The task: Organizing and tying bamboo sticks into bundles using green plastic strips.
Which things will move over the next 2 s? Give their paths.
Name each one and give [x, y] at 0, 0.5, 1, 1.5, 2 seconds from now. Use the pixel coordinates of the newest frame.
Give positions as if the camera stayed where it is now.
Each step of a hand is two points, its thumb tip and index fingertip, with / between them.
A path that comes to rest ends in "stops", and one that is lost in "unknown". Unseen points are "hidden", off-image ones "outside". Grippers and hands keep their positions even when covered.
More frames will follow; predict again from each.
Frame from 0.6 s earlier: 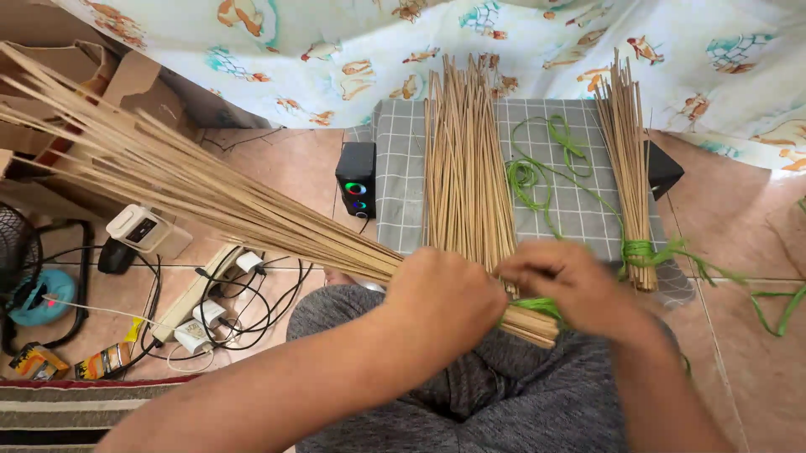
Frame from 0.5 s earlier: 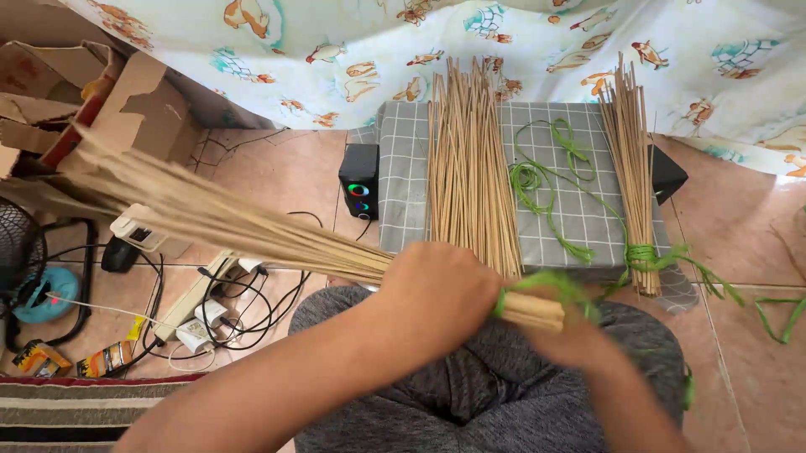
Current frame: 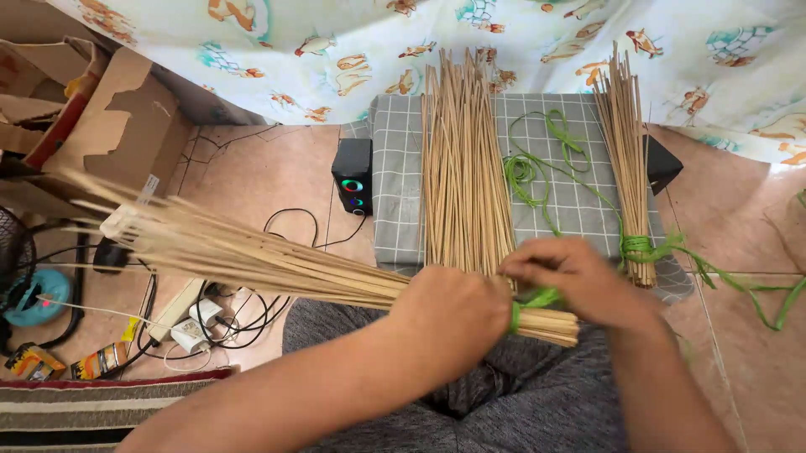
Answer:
bundle of long bamboo sticks: [315, 274] [267, 234] [271, 252] [279, 281] [259, 287]
green plastic strip: [531, 303] [508, 301] [499, 304] [498, 307] [481, 284]
left hand: [478, 304]/[473, 302] [460, 301]/[448, 296] [462, 295]/[451, 296] [470, 300]/[461, 303] [451, 278]/[443, 279]
right hand: [514, 285]/[502, 277] [543, 300]/[530, 289] [539, 345]/[522, 328] [518, 370]/[504, 346] [510, 372]/[497, 359]

